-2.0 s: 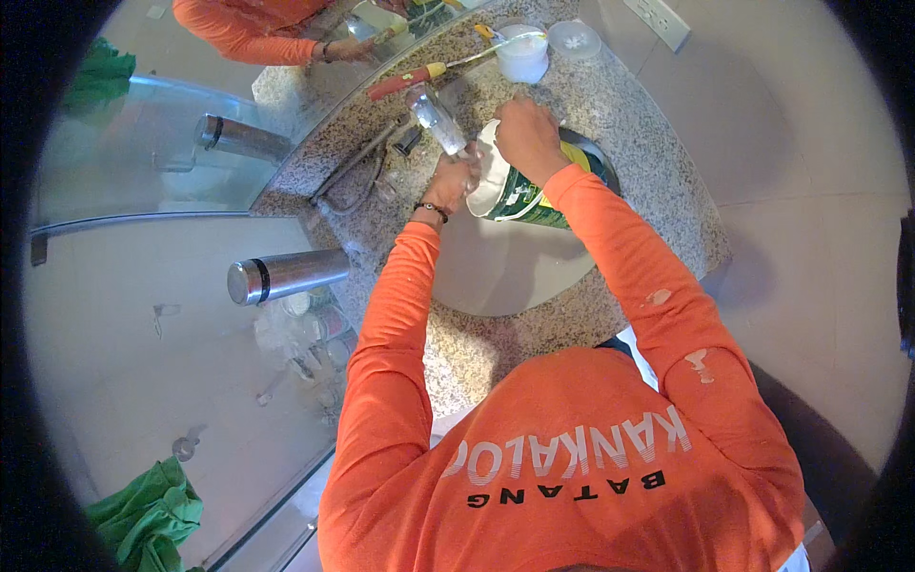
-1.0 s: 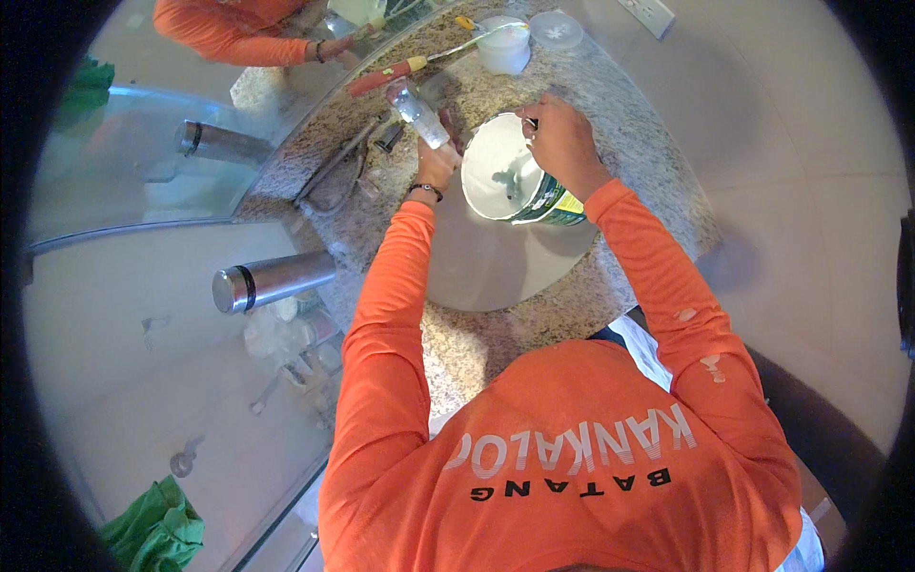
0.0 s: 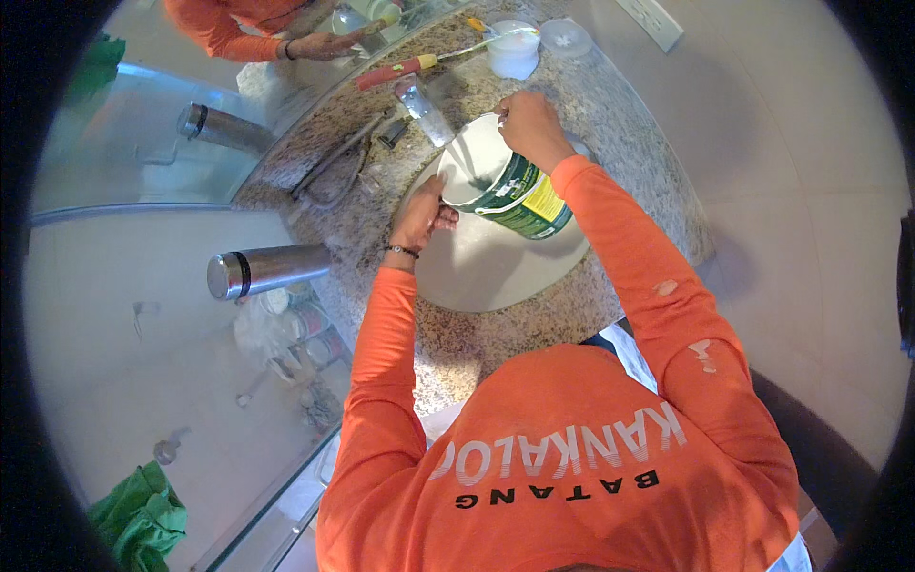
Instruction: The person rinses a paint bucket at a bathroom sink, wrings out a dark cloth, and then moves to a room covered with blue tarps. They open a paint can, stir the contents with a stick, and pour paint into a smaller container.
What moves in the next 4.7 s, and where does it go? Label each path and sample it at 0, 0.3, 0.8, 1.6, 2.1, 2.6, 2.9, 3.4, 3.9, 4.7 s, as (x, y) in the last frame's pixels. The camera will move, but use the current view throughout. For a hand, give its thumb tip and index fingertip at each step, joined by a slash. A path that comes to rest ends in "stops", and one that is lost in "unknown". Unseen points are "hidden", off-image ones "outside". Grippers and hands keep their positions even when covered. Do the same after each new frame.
green and yellow paint bucket: (506, 179) (480, 218) (483, 197) (513, 172) (495, 174) (496, 178) (506, 172) (517, 174) (547, 182) (529, 187)
left hand: (445, 178)/(457, 185) (423, 199)/(427, 211) (428, 196)/(429, 192) (451, 161)/(462, 175) (450, 166)/(451, 176) (461, 170)/(454, 162) (462, 161)/(455, 159) (454, 163)/(459, 167) (485, 155)/(485, 159) (472, 164)/(476, 156)
right hand: (500, 123)/(497, 115) (492, 154)/(491, 145) (499, 148)/(508, 145) (526, 143)/(544, 131) (498, 163)/(521, 136) (489, 178)/(507, 142) (502, 163)/(520, 132) (544, 172)/(556, 137) (578, 171)/(585, 140) (565, 177)/(570, 149)

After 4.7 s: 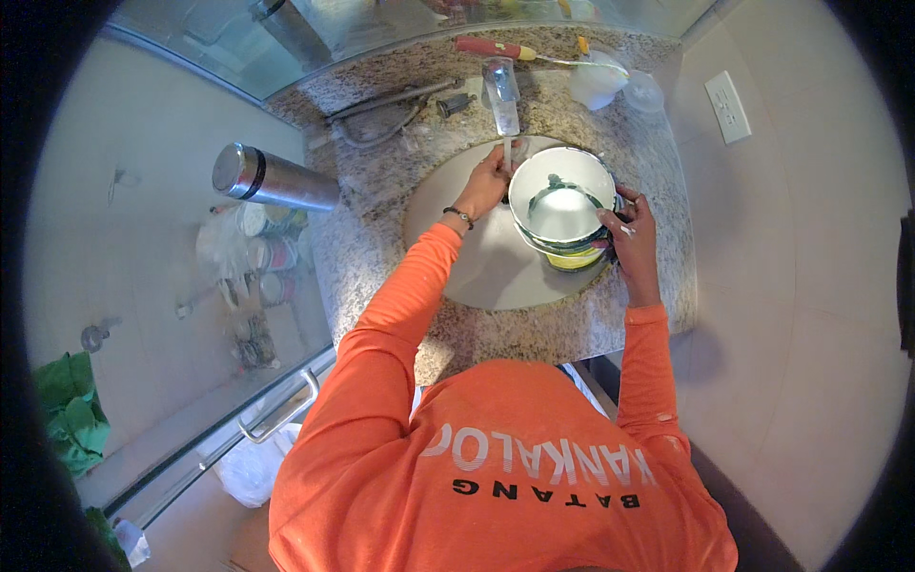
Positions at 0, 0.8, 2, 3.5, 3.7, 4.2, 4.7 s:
green and yellow paint bucket: (563, 207) (479, 192) (327, 274) stops
dark mesh cloth: (618, 207) (575, 220) (501, 187) (516, 176) (514, 178) (508, 182) (502, 186)
left hand: (515, 163)/(521, 158) (435, 183)/(426, 184) (268, 323)/(256, 329) (519, 167)/(520, 163) (502, 160)/(504, 162) (514, 177)/(508, 166) (498, 195)/(498, 175)
right hand: (602, 213)/(614, 190) (575, 179)/(567, 188) (490, 155)/(484, 169) (510, 167)/(509, 162) (502, 186)/(506, 172) (502, 169)/(516, 145) (521, 165)/(527, 144)

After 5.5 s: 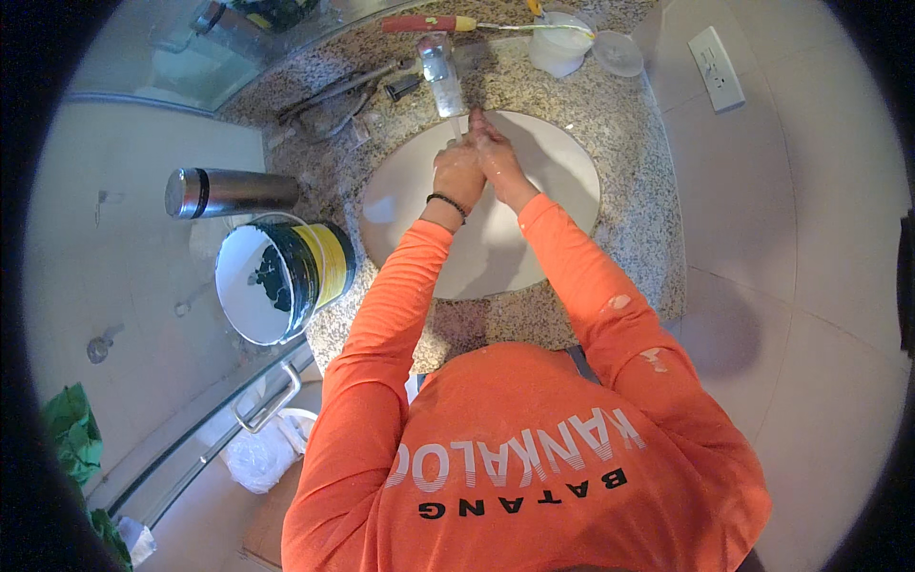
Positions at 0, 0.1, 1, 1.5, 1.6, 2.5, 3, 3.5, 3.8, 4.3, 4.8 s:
dark mesh cloth: hidden hidden (482, 162) (473, 133) (460, 137) (436, 146) (445, 143) (475, 145) (464, 161) (461, 168) (455, 164)
left hand: (477, 165)/(471, 155) (475, 163)/(469, 152) (487, 148)/(490, 142) (468, 142)/(473, 147) (448, 133)/(458, 141) (448, 160)/(436, 138) (461, 155)/(445, 123) (457, 150)/(451, 138) (422, 150)/(422, 136) (430, 155)/(429, 134) (434, 121)/(441, 119)
right hand: (473, 125)/(466, 121) (473, 129)/(467, 116) (477, 134)/(470, 129) (454, 166)/(454, 137) (450, 175)/(448, 146) (470, 148)/(464, 150) (472, 140)/(479, 139) (477, 139)/(477, 135) (483, 173)/(487, 152) (480, 169)/(482, 163) (501, 159)/(505, 157)

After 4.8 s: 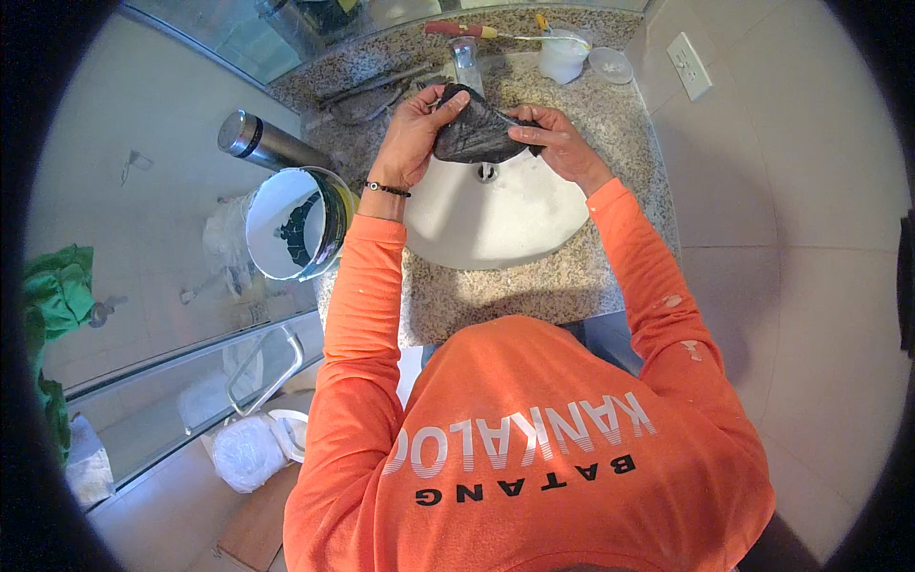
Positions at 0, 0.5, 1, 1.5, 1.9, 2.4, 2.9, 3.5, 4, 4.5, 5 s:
dark mesh cloth: (476, 132) (470, 123) (481, 133) (501, 138) (499, 146) (497, 157) (495, 156) (485, 164) (477, 174) (483, 171) (492, 168)
left hand: (462, 94)/(467, 96) (470, 101)/(468, 80) (459, 96)/(457, 81) (467, 119)/(463, 109) (473, 128)/(467, 121) (455, 137)/(460, 140) (455, 145)/(456, 153) (457, 145)/(454, 131) (449, 165)/(447, 152) (460, 159)/(453, 157) (444, 164)/(446, 163)
right hand: (513, 130)/(516, 131) (501, 111)/(493, 104) (487, 126)/(483, 110) (500, 127)/(490, 116) (493, 133)/(487, 126) (496, 146)/(491, 141) (501, 132)/(489, 133) (497, 143)/(488, 145) (484, 155)/(476, 153) (481, 154)/(474, 154) (499, 146)/(482, 145)

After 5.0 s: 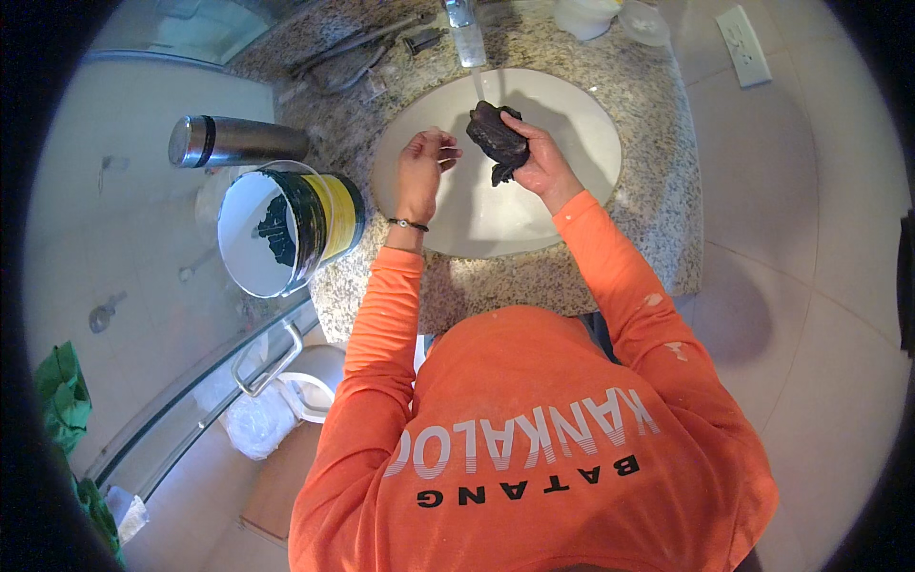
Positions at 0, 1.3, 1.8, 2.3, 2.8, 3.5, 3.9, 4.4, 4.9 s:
dark mesh cloth: (497, 139) (474, 121) (469, 121) (467, 133) (465, 132) (456, 131) (459, 142) (488, 116) (515, 136)
left hand: (440, 133)/(443, 131) (439, 123)/(416, 88) (430, 130)/(399, 88) (427, 155)/(364, 101) (432, 163)/(355, 94) (418, 160)/(339, 98) (417, 149)/(374, 104) (466, 94)/(457, 77) (511, 116)/(510, 91)
right hand: (506, 113)/(486, 110) (505, 115)/(506, 89) (502, 123)/(503, 84) (508, 139)/(505, 88) (473, 129)/(496, 81) (479, 128)/(493, 74) (504, 116)/(499, 102) (503, 96)/(501, 91) (521, 109)/(496, 108)

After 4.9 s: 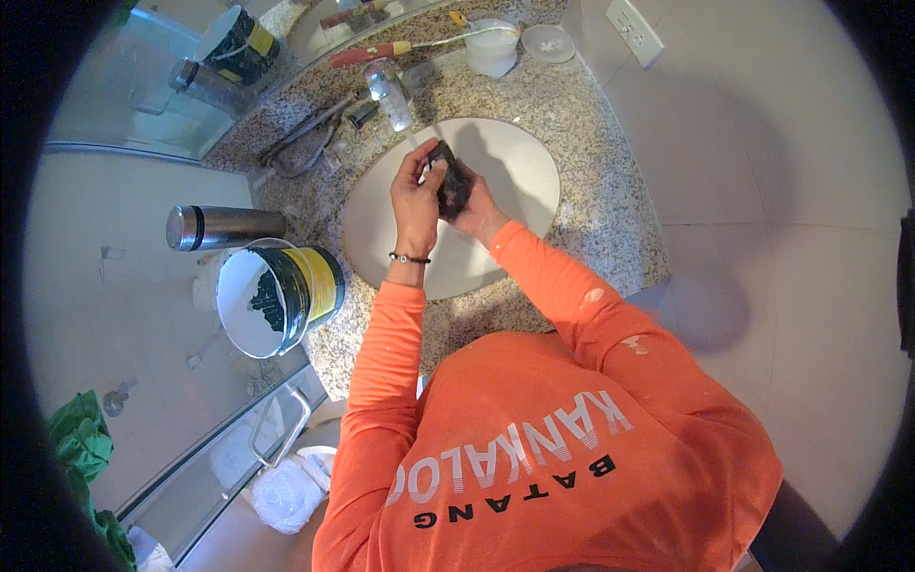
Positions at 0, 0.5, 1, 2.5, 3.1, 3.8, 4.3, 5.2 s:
dark mesh cloth: (450, 182) (409, 174) (380, 180) (588, 249) (565, 261) (567, 318) (567, 318) hidden
left hand: (443, 165)/(438, 143) (421, 169)/(417, 157) (392, 148)/(389, 138) (547, 209)/(556, 172) (406, 68)/(366, 61) (446, 204)/(445, 185) (426, 264)/(489, 226) (521, 361)/(543, 340)
right hand: (458, 157)/(436, 162) (405, 129)/(410, 157) (382, 104)/(378, 122) (574, 220)/(554, 199) (597, 270)/(597, 252) (489, 252)/(478, 218) (401, 346)/(405, 299) (525, 543)/(533, 548)

